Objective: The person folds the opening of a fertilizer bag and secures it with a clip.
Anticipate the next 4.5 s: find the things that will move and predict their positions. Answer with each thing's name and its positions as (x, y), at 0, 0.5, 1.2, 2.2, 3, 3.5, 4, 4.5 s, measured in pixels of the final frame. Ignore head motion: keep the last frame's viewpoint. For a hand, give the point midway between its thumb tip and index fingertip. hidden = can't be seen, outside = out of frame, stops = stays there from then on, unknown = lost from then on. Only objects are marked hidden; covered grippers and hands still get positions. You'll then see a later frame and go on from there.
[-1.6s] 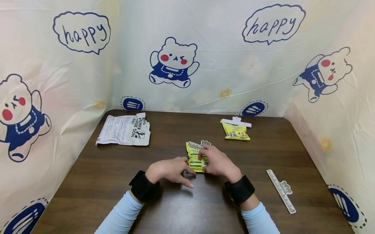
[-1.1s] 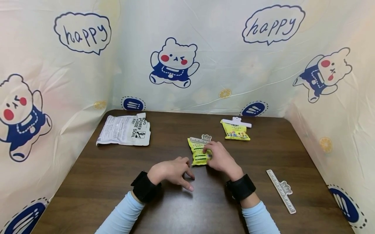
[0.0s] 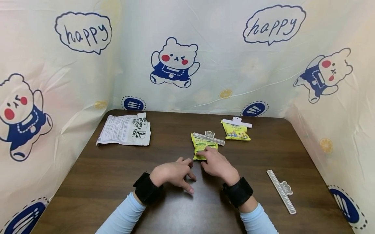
yellow packet with clear clip: (205, 146) (206, 141) (206, 135) (208, 129) stops
left hand: (189, 187) (189, 187) (189, 187) (190, 187) (189, 187) (189, 187) (185, 175) (149, 138)
right hand: (193, 160) (196, 155) (197, 149) (198, 148) (198, 150) (194, 159) (193, 164) (193, 164)

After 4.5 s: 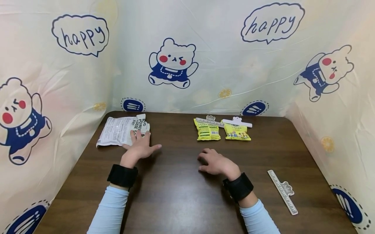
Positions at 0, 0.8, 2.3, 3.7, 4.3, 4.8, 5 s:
black and white fertilizer bag: (124, 131) (130, 133) (143, 139) (160, 153) (166, 158) (168, 158) (170, 156)
left hand: (149, 139) (156, 150) (159, 155) (175, 174) (174, 182) (171, 177) (166, 172)
right hand: (193, 164) (193, 165) (194, 164) (192, 163) (191, 159) (191, 153) (191, 154)

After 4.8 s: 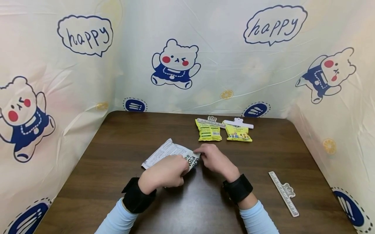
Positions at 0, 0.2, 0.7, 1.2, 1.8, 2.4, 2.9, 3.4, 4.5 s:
black and white fertilizer bag: (171, 157) (172, 156) (178, 159) (183, 153) (191, 154) (191, 154) (192, 155) (192, 156) (191, 158)
left hand: (173, 176) (168, 172) (164, 164) (165, 143) (174, 138) (176, 135) (187, 154) (186, 151) (171, 151)
right hand: (192, 153) (192, 154) (194, 150) (200, 141) (207, 137) (208, 135) (206, 138) (203, 142) (201, 150)

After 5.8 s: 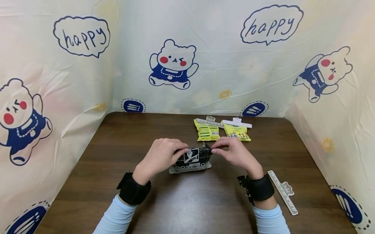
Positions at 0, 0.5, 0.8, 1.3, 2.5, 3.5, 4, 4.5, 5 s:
left hand: (183, 150) (183, 151) (182, 151) (186, 150) (182, 150) (178, 152) (175, 152) (180, 151) (187, 150)
right hand: (206, 151) (207, 152) (204, 152) (201, 150) (192, 149) (188, 152) (190, 151) (189, 151) (197, 152)

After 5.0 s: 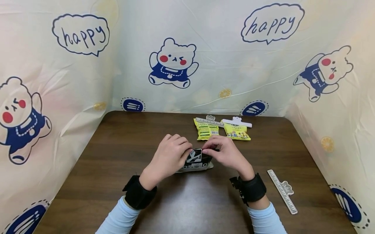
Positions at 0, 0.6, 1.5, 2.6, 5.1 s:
long clear bag clip: (283, 191) (283, 191) (283, 191) (283, 191) (273, 177)
right hand: (197, 151) (200, 151) (207, 151) (211, 151) (274, 175)

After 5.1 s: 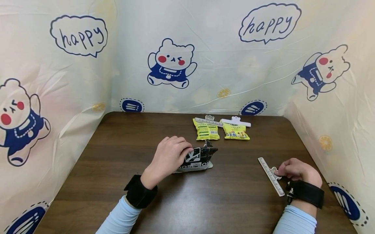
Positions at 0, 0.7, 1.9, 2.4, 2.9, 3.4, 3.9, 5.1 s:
long clear bag clip: (272, 176) (266, 169) (256, 159) (247, 152) (239, 149) (230, 149) (224, 151) (217, 152)
right hand: (273, 174) (267, 169) (253, 157) (245, 151) (237, 149) (229, 151) (223, 153) (217, 156)

